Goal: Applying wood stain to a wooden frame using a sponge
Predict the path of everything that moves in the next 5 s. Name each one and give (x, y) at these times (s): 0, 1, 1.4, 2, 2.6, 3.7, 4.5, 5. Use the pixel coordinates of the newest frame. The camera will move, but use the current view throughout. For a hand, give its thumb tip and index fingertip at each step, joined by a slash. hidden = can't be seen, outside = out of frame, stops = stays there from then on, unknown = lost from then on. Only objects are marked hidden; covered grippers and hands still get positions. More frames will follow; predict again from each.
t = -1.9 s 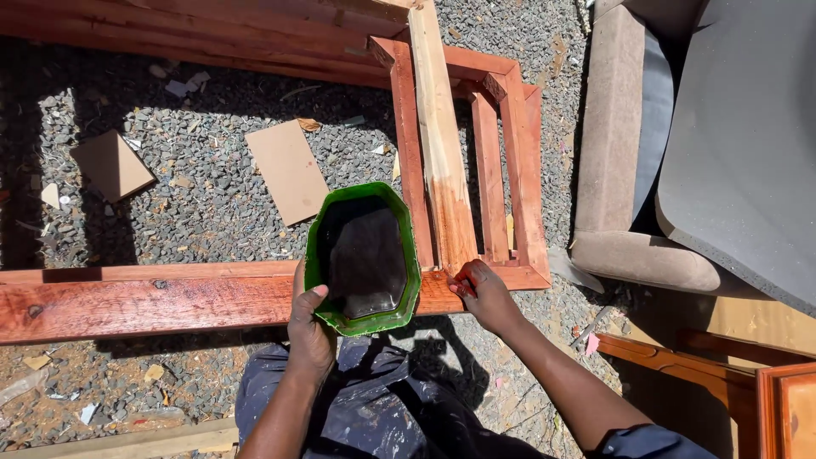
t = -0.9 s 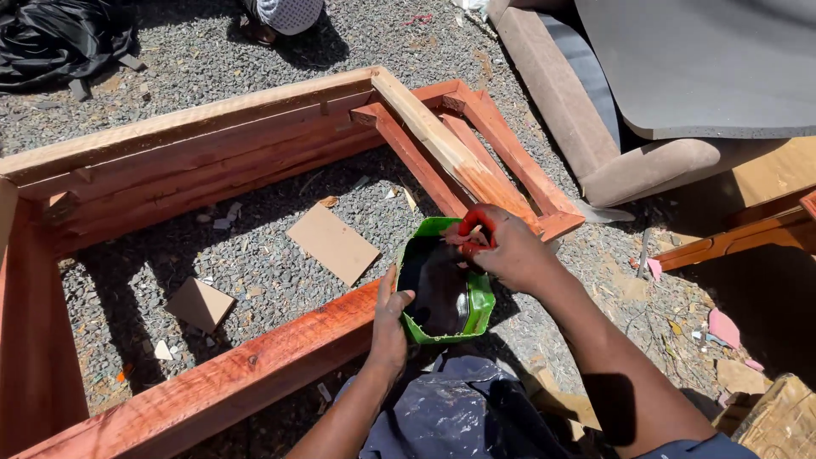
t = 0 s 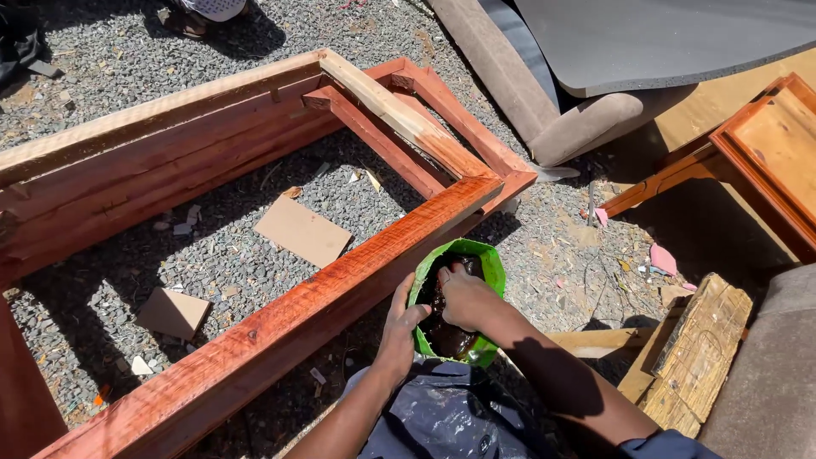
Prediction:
green plastic stain container: (456, 301) (514, 331) (508, 336) (509, 337) (520, 339) (518, 328) (455, 342) (373, 395)
small stain-soaked sponge: hidden hidden (492, 327) (493, 306) hidden hidden (438, 321) (355, 383)
left hand: (426, 311)/(415, 273) (490, 328)/(467, 291) (487, 331)/(464, 295) (486, 339)/(467, 301) (495, 342)/(478, 301) (494, 330)/(476, 292) (429, 345)/(413, 304) (335, 404)/(337, 352)
right hand: (446, 309)/(443, 275) (495, 341)/(489, 330) (499, 342)/(477, 322) (490, 315)/(497, 328) (498, 311)/(506, 331) (499, 334)/(496, 320) (438, 325)/(449, 340) (361, 381)/(367, 407)

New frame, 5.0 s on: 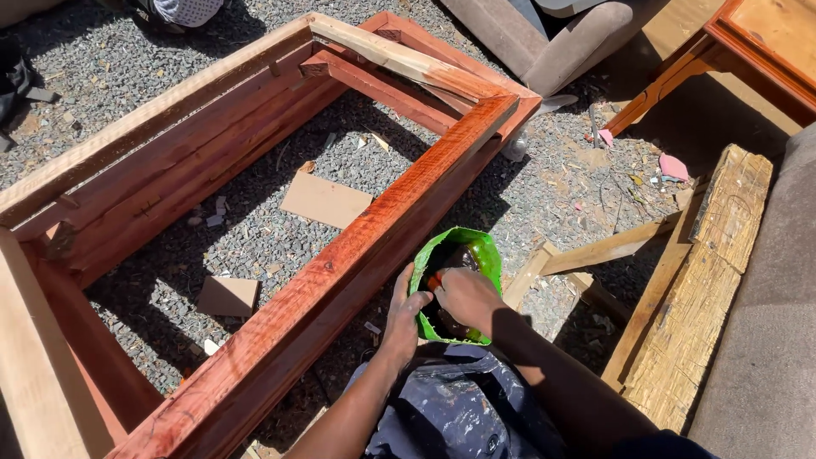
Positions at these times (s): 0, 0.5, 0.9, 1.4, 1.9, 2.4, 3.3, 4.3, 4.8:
green plastic stain container: (455, 286) (454, 312) (441, 314) (428, 326) (450, 331) (453, 333) (444, 320) (409, 208) (388, 161)
small stain-soaked sponge: (435, 282) (436, 295) (437, 305) (438, 317) hidden hidden (431, 305) (504, 169) (467, 181)
left hand: (427, 294)/(411, 262) (427, 318)/(411, 278) (414, 322)/(396, 283) (400, 337)/(386, 296) (420, 341)/(409, 298) (424, 341)/(413, 298) (416, 328)/(403, 287) (384, 221)/(376, 195) (366, 171)/(366, 167)
right hand: (440, 280)/(451, 298) (449, 308)/(450, 295) (437, 336)/(440, 327) (428, 310)/(432, 304) (437, 306)/(448, 316) (443, 305)/(455, 323) (437, 313)/(434, 304) (517, 174)/(512, 162) (459, 177)/(464, 172)

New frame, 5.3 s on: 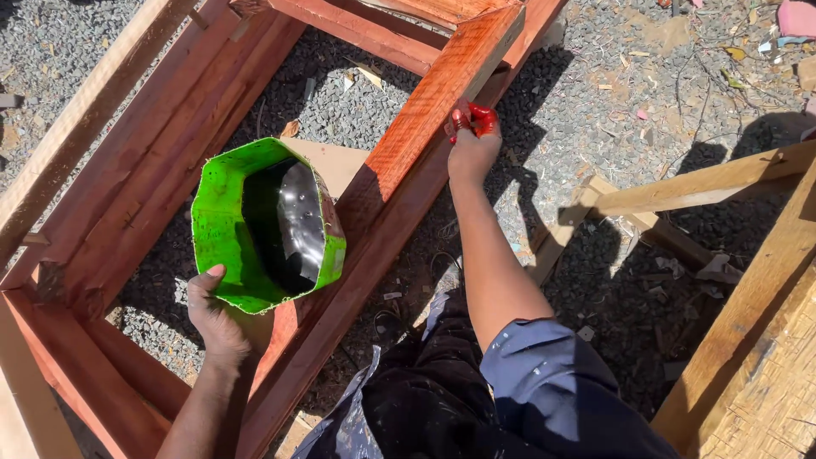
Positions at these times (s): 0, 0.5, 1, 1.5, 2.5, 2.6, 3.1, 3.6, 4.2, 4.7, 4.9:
green plastic stain container: (268, 226) (220, 254) (161, 287) (164, 305) (277, 249) (289, 230) (342, 164) (358, 171) (358, 174) (363, 174) (366, 160)
small stain-soaked sponge: (460, 120) (409, 173) (326, 284) (335, 307) (416, 195) (441, 156) (439, 168) (447, 157) (471, 113) (478, 132) (491, 91)
left hand: (225, 265)/(237, 236) (177, 301)/(188, 265) (111, 343)/(130, 310) (121, 360)/(133, 335) (236, 294)/(247, 275) (249, 274)/(260, 254) (303, 198)/(308, 178) (322, 195)/(322, 184) (322, 200)/(327, 192) (332, 211)/(337, 196) (338, 194)/(332, 170)
right hand: (458, 109)/(464, 104) (403, 172)/(407, 165) (322, 312)/(332, 310) (338, 320)/(345, 298) (414, 203)/(416, 187) (441, 161)/(442, 145) (432, 173)/(437, 160) (447, 177)/(446, 148) (467, 121)/(473, 103) (471, 127)/(476, 124) (490, 87)/(493, 88)

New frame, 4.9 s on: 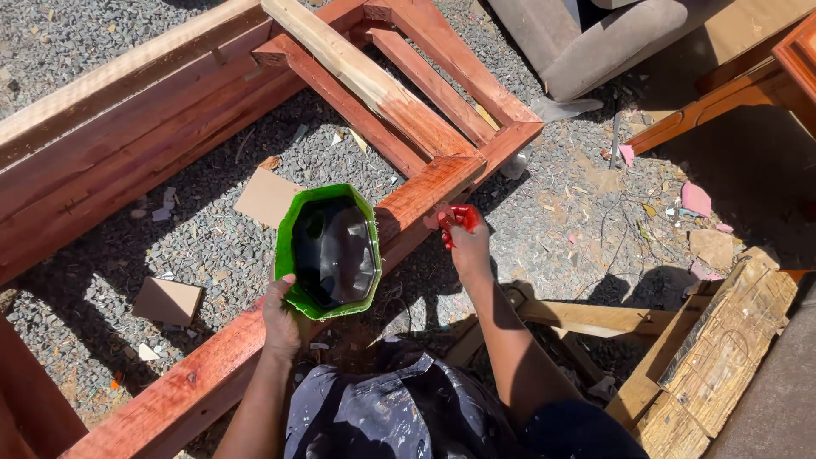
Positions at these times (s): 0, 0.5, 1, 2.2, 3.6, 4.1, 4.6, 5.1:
green plastic stain container: (328, 251) (386, 258) (391, 270) (422, 283) (439, 279) (388, 231) (375, 195) (344, 214)
small stain-soaked sponge: (444, 218) hidden hidden (408, 257) (439, 264) (506, 257) (452, 196) (478, 177)
left hand: (295, 276)/(296, 249) (348, 276)/(335, 238) (357, 284)/(345, 245) (391, 294)/(376, 255) (412, 287)/(405, 244) (350, 249)/(353, 232) (348, 205)/(349, 197) (310, 233)/(314, 220)
right hand: (443, 215)/(446, 216) (371, 254)/(379, 255) (404, 270)/(394, 256) (406, 269)/(410, 265) (431, 267)/(428, 255) (510, 256)/(510, 253) (450, 186)/(456, 186) (476, 184)/(484, 172)

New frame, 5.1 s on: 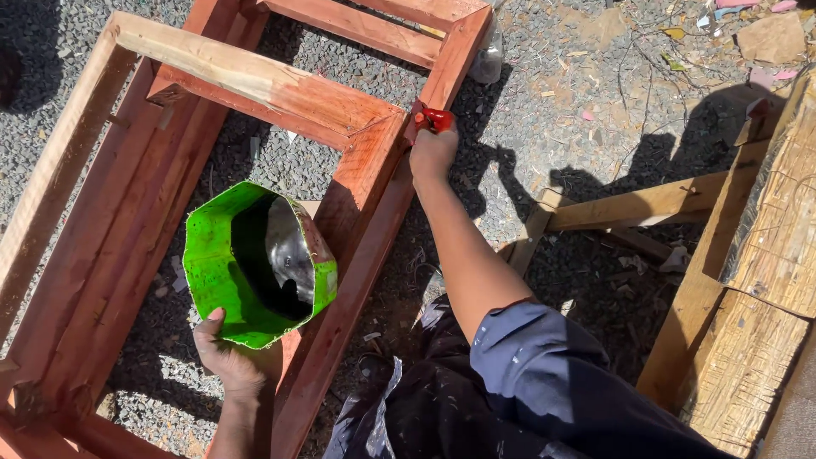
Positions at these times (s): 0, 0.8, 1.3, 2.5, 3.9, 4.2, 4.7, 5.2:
green plastic stain container: (260, 264) (241, 273) (244, 282) (165, 321) (230, 319) (213, 333) (201, 360) (193, 439)
small stain-soaked sponge: (421, 122) (352, 245) (394, 104) hidden (383, 228) (373, 249) (372, 237) (319, 351)
left hand: (224, 311)/(231, 287) (205, 321)/(208, 291) (208, 334)/(209, 293) (121, 379)/(129, 347) (193, 375)/(198, 346) (177, 384)/(182, 353) (172, 415)/(177, 385) outside/(159, 435)
right hand: (423, 132)/(424, 113) (355, 264)/(350, 237) (406, 110)/(396, 90) (328, 284)/(316, 282) (383, 214)/(386, 206) (367, 248)/(367, 238) (363, 230)/(371, 221) (316, 352)/(317, 328)

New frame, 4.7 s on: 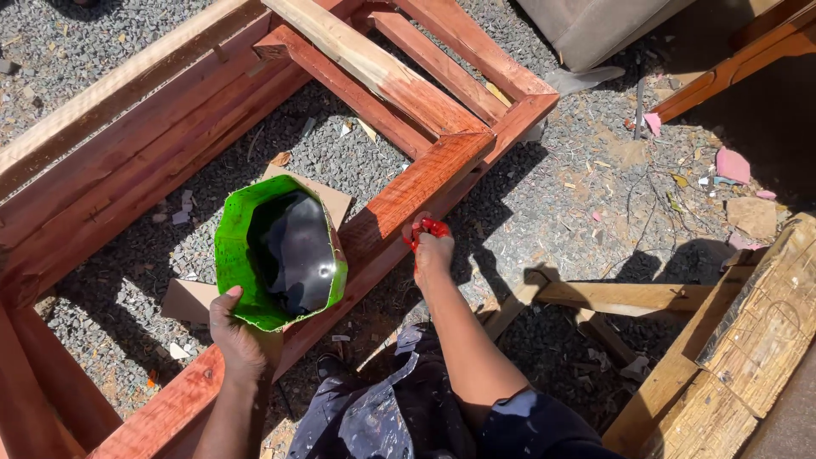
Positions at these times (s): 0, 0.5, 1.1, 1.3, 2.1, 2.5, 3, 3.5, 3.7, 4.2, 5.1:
green plastic stain container: (281, 252) (251, 314) (242, 432) (229, 456) (326, 363) (376, 319) (398, 312) (411, 308) (414, 309) (409, 312) (316, 276)
small stain-soaked sponge: (417, 229) (380, 284) hidden hidden (327, 331) (355, 299) (377, 294) (396, 289) (403, 288) (390, 284) (304, 253)
left hand: (242, 286)/(249, 266) (207, 348)/(213, 303) outside/(205, 378) outside/(200, 394) (276, 388)/(281, 321) (333, 346)/(324, 289) (359, 332)/(342, 282) (373, 329)/(352, 276) (373, 330)/(354, 279) (367, 332)/(350, 279) (271, 295)/(272, 245)
right hand: (412, 221)/(421, 216) (381, 283)/(388, 264) (304, 389)/(296, 356) (308, 383)/(309, 357) (320, 344)/(312, 329) (361, 311)/(366, 313) (407, 297)/(398, 277) (416, 304)/(412, 279) (407, 298)/(403, 284) (391, 297)/(395, 299) (309, 258)/(332, 272)

